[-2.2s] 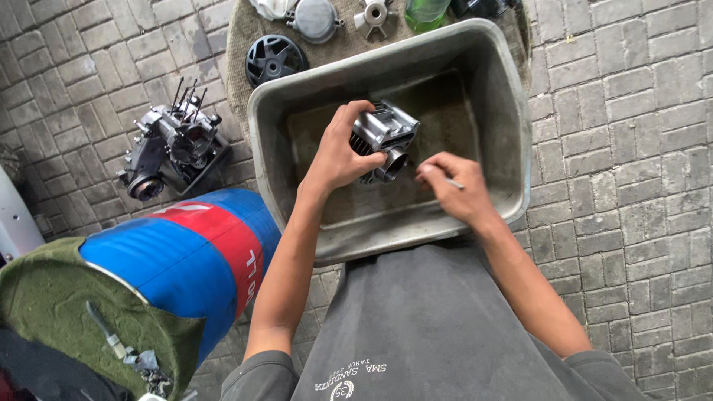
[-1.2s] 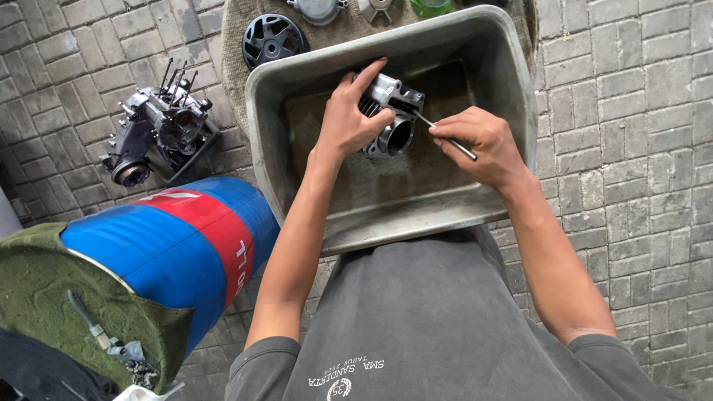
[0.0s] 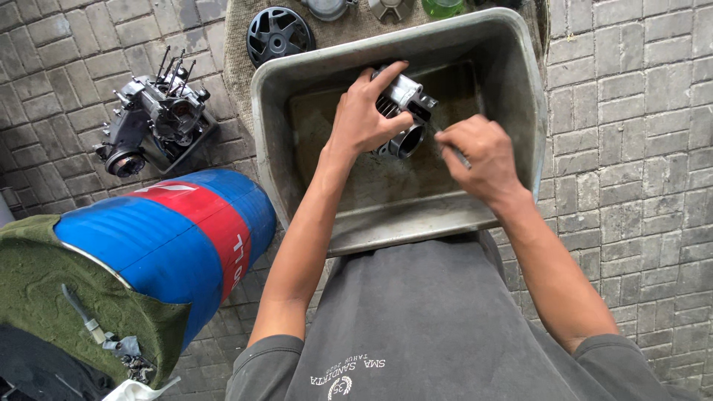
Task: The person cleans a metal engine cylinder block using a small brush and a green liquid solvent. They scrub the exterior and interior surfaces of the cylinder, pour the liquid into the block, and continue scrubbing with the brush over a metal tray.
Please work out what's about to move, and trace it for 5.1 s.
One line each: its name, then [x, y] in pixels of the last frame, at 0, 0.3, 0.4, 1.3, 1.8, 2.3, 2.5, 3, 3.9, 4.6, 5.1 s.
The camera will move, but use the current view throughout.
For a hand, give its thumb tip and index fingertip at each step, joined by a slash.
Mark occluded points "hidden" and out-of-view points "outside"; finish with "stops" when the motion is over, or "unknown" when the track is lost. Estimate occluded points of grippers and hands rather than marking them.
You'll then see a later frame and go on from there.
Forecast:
left hand: [406, 116]/[405, 62] [406, 116]/[406, 62] [407, 116]/[406, 63] [408, 114]/[405, 61] [409, 117]/[408, 64] [409, 116]/[409, 64] [408, 118]/[409, 64] [412, 117]/[410, 64] [413, 119]/[411, 66] [411, 124]/[416, 58] [408, 133]/[411, 67]
right hand: [446, 142]/[440, 138] [444, 145]/[440, 142] [444, 143]/[441, 140] [447, 137]/[445, 134] [449, 133]/[447, 132] [443, 143]/[441, 142] [444, 144]/[441, 141] [448, 134]/[448, 132] [453, 147]/[449, 148] [451, 145]/[445, 141] [437, 148]/[437, 152]

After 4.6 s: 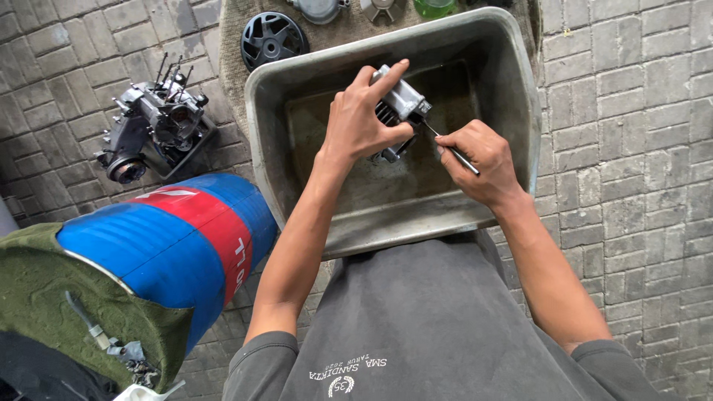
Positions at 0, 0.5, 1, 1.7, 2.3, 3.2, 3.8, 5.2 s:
small thin metal-handled brush: [451, 147] [438, 158] [463, 130] [443, 152] [445, 145] [438, 151] [437, 151] [443, 140]
right hand: [444, 145]/[439, 142] [431, 149]/[431, 153] [454, 120]/[453, 116] [439, 152]/[427, 144] [442, 146]/[432, 141] [430, 144]/[424, 140] [430, 146]/[426, 145] [440, 137]/[426, 143]

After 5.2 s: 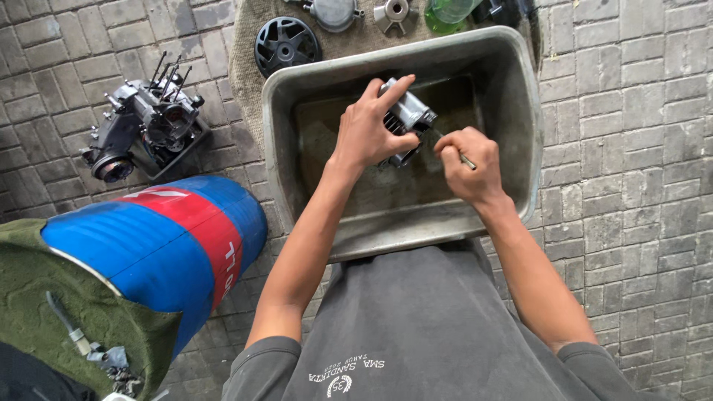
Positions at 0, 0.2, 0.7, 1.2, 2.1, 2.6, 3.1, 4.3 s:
small thin metal-handled brush: [455, 149] [460, 154] [498, 126] [475, 142] [456, 147] [455, 149] [454, 152] [447, 143]
left hand: [411, 140]/[413, 77] [413, 141]/[414, 76] [411, 139]/[414, 76] [410, 137]/[411, 73] [408, 134]/[410, 73] [409, 139]/[412, 74] [410, 138]/[413, 76] [418, 156]/[415, 98]
right hand: [451, 146]/[437, 151] [451, 146]/[436, 153] [497, 125]/[479, 137] [467, 141]/[456, 152] [449, 147]/[434, 152] [431, 142]/[433, 157] [447, 144]/[442, 157] [451, 147]/[444, 164]

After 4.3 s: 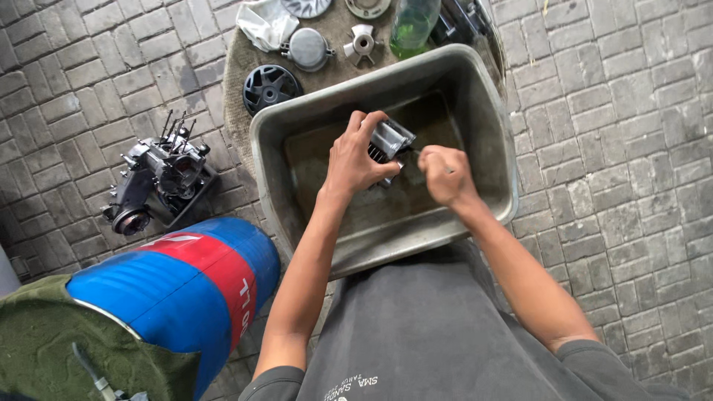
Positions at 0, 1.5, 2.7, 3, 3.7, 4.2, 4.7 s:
small thin metal-handled brush: [424, 155] hidden [433, 155] [434, 166] [436, 157] [440, 161] [433, 160]
right hand: [429, 158]/[426, 175] [430, 127]/[427, 130] [429, 155]/[427, 171] [420, 158]/[422, 174] [427, 157]/[433, 170] [433, 163]/[440, 175] [426, 160]/[435, 171]

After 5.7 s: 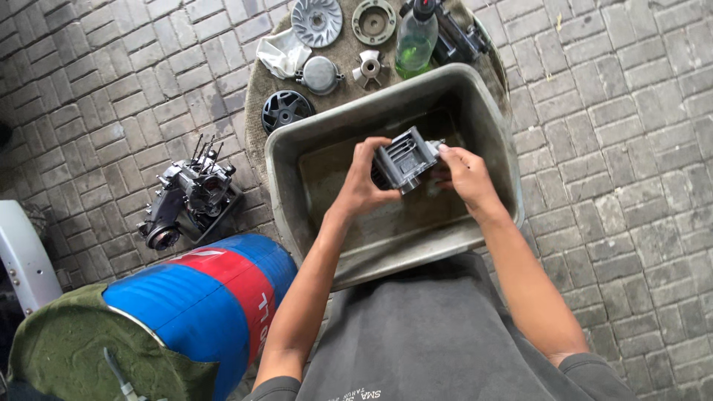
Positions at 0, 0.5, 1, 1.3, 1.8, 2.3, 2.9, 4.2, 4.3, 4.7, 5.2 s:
finned metal engine cylinder block: [404, 162] [408, 160] [391, 171] [393, 169] [399, 171] [403, 170] [401, 169] [394, 171] stops
small thin metal-handled brush: [461, 163] [459, 152] [434, 149] [427, 161] [417, 179] [458, 157] [438, 139] [410, 131] [414, 126] hidden hidden
left hand: [403, 195]/[389, 141] [404, 196]/[391, 146] [405, 180]/[364, 152] [393, 190]/[377, 160] [390, 200]/[382, 170] [418, 195]/[384, 159] [407, 210]/[386, 162] [401, 208]/[384, 165] [401, 208]/[384, 166] [407, 209]/[385, 169] [411, 206]/[382, 175]
right hand: [439, 147]/[433, 154] [435, 149]/[445, 141] [417, 162]/[418, 150] [408, 175]/[409, 167] [404, 205]/[403, 188] [453, 158]/[452, 147] [429, 136]/[424, 134] [400, 150]/[395, 154] [401, 145]/[398, 151] [390, 159]/[390, 163] [390, 158]/[394, 162]

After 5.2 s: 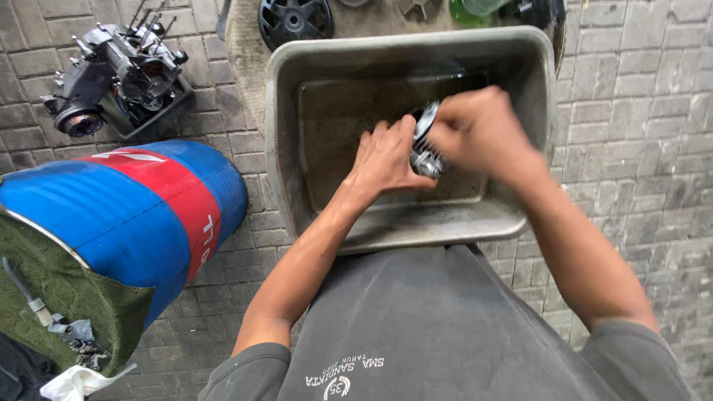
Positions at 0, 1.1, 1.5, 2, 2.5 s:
small thin metal-handled brush: hidden [451, 122] [472, 98] [466, 115] [455, 139]
right hand: [436, 130]/[438, 137] [430, 133]/[434, 146] [446, 110]/[449, 119] [441, 123]/[453, 138] [430, 144]/[438, 155]

